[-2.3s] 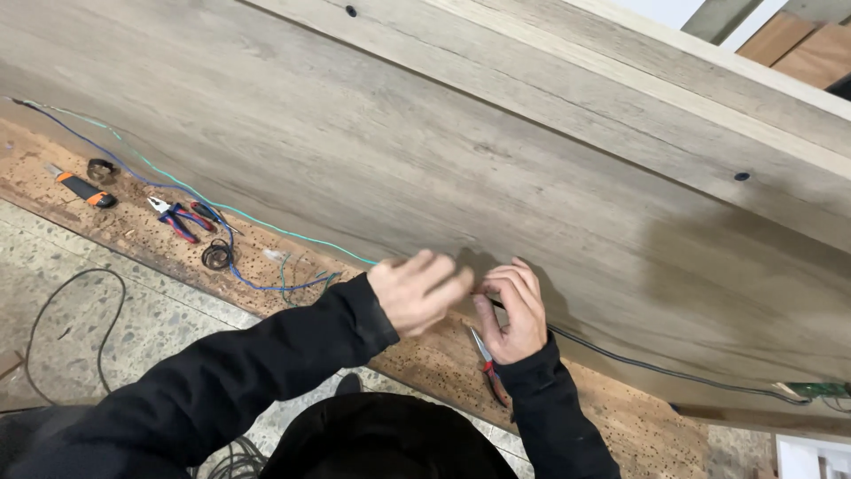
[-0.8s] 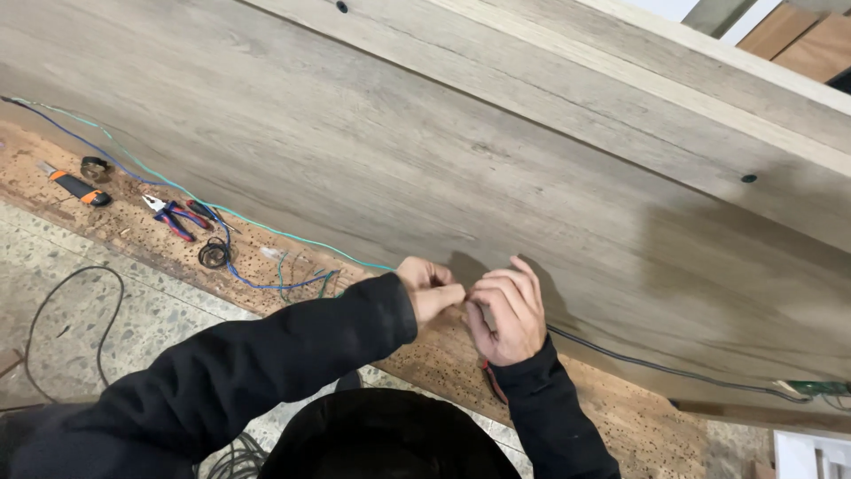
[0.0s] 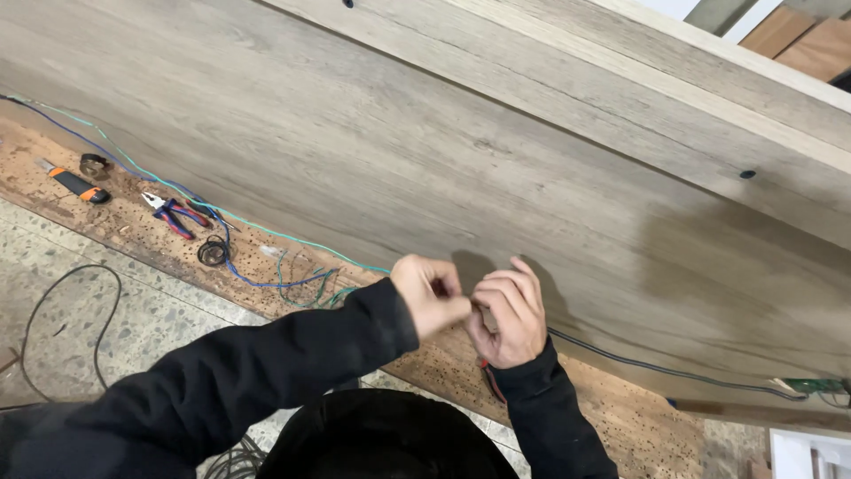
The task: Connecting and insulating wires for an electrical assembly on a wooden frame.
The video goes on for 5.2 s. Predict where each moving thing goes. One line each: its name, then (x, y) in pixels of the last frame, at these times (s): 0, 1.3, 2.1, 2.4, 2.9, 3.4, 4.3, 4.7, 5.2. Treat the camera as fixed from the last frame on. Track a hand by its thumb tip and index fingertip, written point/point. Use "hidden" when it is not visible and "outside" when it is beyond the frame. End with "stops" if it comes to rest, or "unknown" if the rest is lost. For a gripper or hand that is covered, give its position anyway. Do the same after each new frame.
blue wire: (194, 197) (194, 197) (194, 197) (194, 197) (194, 197) (167, 184) (79, 196) (147, 222) (180, 235)
black power cable: (636, 363) (630, 361) (564, 331) (548, 323) (559, 324) (532, 326) (583, 366) (623, 392) (646, 409)
left hand: (467, 299)/(453, 298) (449, 283)/(445, 286) (436, 274)/(427, 268) (436, 283)/(424, 273) (282, 314)/(282, 287) (295, 276)/(295, 279) (382, 312)/(373, 304) (443, 314)/(435, 309) (469, 305)/(474, 290)
right hand: (475, 303)/(477, 297) (476, 292)/(480, 288) (451, 282)/(454, 274) (456, 279)/(459, 272) (454, 279)/(457, 275) (446, 293)/(449, 288) (448, 282)/(453, 278) (467, 301)/(474, 293) (485, 306)/(498, 300)

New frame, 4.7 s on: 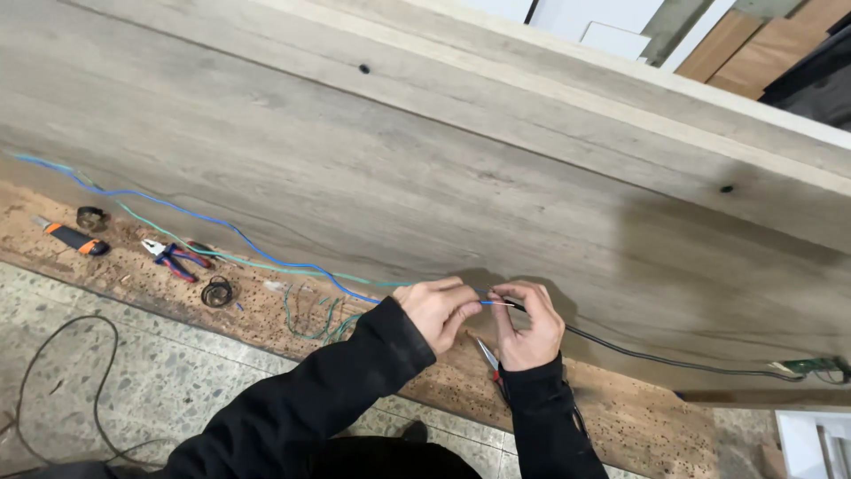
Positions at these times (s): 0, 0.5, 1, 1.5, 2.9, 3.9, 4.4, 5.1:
blue wire: (250, 245) (279, 253) (294, 245) (299, 241) (318, 243) (306, 236) (305, 249) (314, 238)
black power cable: (645, 357) (667, 367) (683, 373) (683, 368) (686, 367) (681, 351) (684, 352) (692, 354)
left hand: (479, 309)/(471, 305) (502, 297)/(504, 284) (524, 286)/(525, 275) (524, 288)/(530, 286) (525, 295)/(524, 288) (515, 278)/(515, 277) (518, 280)/(519, 281) (528, 286)/(530, 281)
right hand: (496, 297)/(502, 289) (514, 298)/(524, 291) (532, 294)/(543, 285) (543, 290)/(540, 290) (536, 293)/(541, 288) (521, 287)/(527, 284) (532, 282)/(537, 280) (537, 293)/(544, 283)

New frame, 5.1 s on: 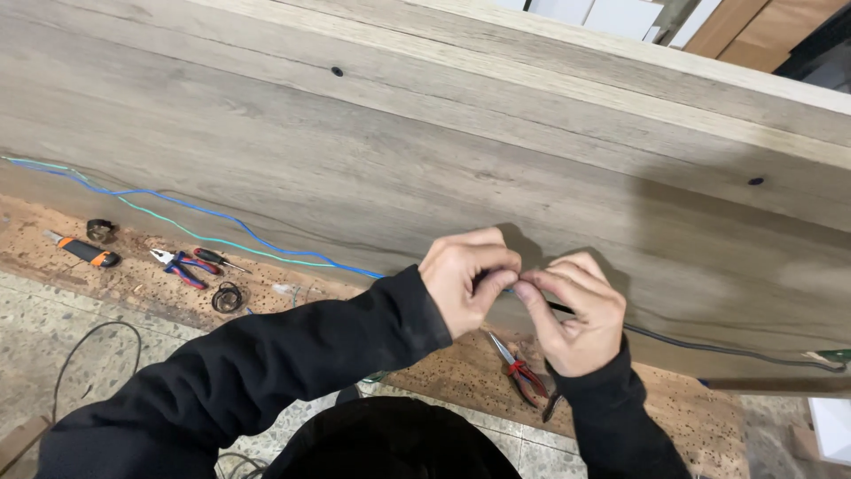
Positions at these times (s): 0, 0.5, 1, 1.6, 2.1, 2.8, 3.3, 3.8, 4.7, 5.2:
blue wire: (266, 243) (267, 232) (270, 246) (272, 223) (267, 249) (269, 234) (266, 239) (260, 237) (267, 238) (268, 232)
left hand: (511, 276)/(512, 272) (516, 278)/(521, 271) (520, 279)/(520, 276) (511, 285)/(528, 273) (511, 268)/(513, 267) (505, 277)/(520, 264) (512, 275)/(508, 262) (506, 279)/(502, 281) (499, 288)/(490, 276) (487, 290)/(482, 256)
right hand: (522, 283)/(528, 273) (526, 289)/(554, 266) (529, 277)/(533, 276) (530, 291)/(532, 279) (527, 273)/(530, 274) (529, 278)/(535, 267) (531, 280)/(532, 270) (517, 277)/(524, 269) (524, 285)/(526, 270) (524, 293)/(518, 294)

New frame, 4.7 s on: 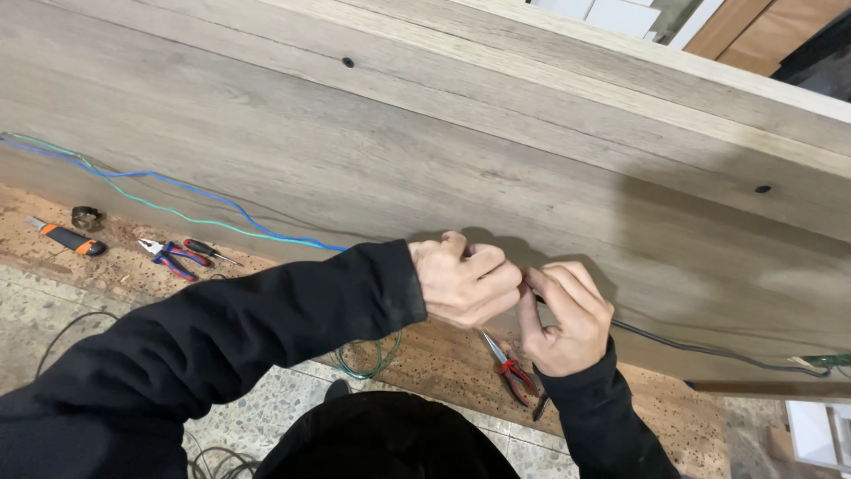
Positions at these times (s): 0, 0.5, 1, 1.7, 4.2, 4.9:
blue wire: (263, 229) (266, 223) (262, 227) (255, 213) (216, 190) (216, 190)
black power cable: (675, 345) (679, 346) (669, 337) (655, 327) (557, 255) (557, 255)
roll of black electrical tape: (86, 218) (86, 218) (86, 218) (86, 218) outside (195, 443)
left hand: (500, 286)/(492, 274) (488, 288)/(484, 254) (481, 281)/(475, 273) (444, 272)/(447, 261) (117, 222)/(114, 196) (270, 349)/(282, 330)
right hand: (525, 284)/(528, 268) (524, 292)/(518, 292) (506, 288)/(504, 274) (482, 282)/(481, 268) unknown

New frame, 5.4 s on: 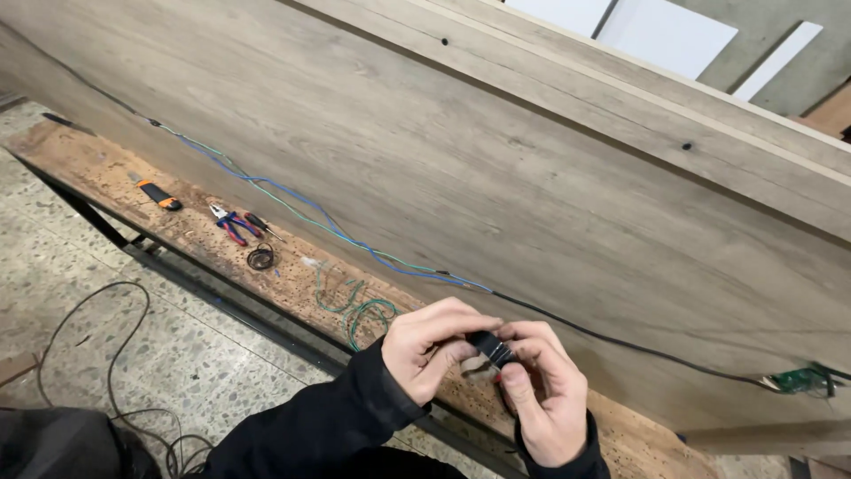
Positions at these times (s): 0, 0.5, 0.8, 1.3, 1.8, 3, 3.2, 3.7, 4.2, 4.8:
roll of black electrical tape: (489, 350) (481, 314) (481, 314) (485, 321) (490, 314) (479, 394) (469, 397) (457, 403) (476, 392) (467, 372)
left hand: (466, 345)/(491, 322) (476, 344)/(484, 299) (478, 350)/(487, 303) (467, 355)/(492, 310) (483, 350)/(493, 325) (482, 401)/(482, 386) (470, 412)/(471, 392) (462, 424)/(458, 410) (458, 413)/(449, 400) (473, 392)/(472, 369)
right hand: (507, 367)/(504, 362) (500, 356)/(501, 343) (505, 358)/(505, 342) (491, 362)/(499, 352) (493, 357)/(501, 348) (501, 404)/(504, 391) (493, 413)/(493, 397) (477, 420)/(482, 408) (516, 420)/(518, 423) (478, 411)/(492, 389)

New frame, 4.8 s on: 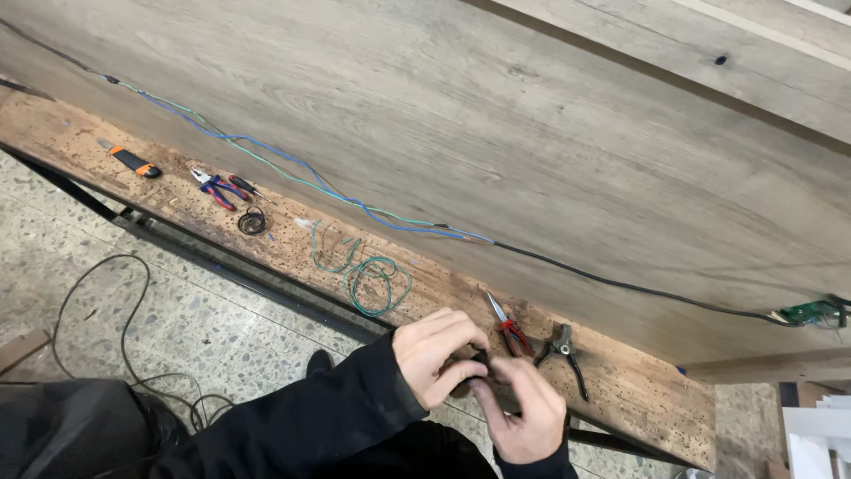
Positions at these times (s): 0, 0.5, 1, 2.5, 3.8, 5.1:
roll of black electrical tape: (480, 366) (485, 376) (507, 328) (590, 81) hidden (68, 49)
left hand: (481, 371)/(479, 348) (483, 335)/(474, 326) (529, 315)/(532, 291) (612, 40)/(621, 35) (552, 50)/(555, 26) (72, 81)/(74, 36)
right hand: (483, 381)/(497, 359) (495, 375)/(496, 377) (502, 349)/(494, 339) (458, 360)/(466, 354) (325, 246)/(337, 241) unknown

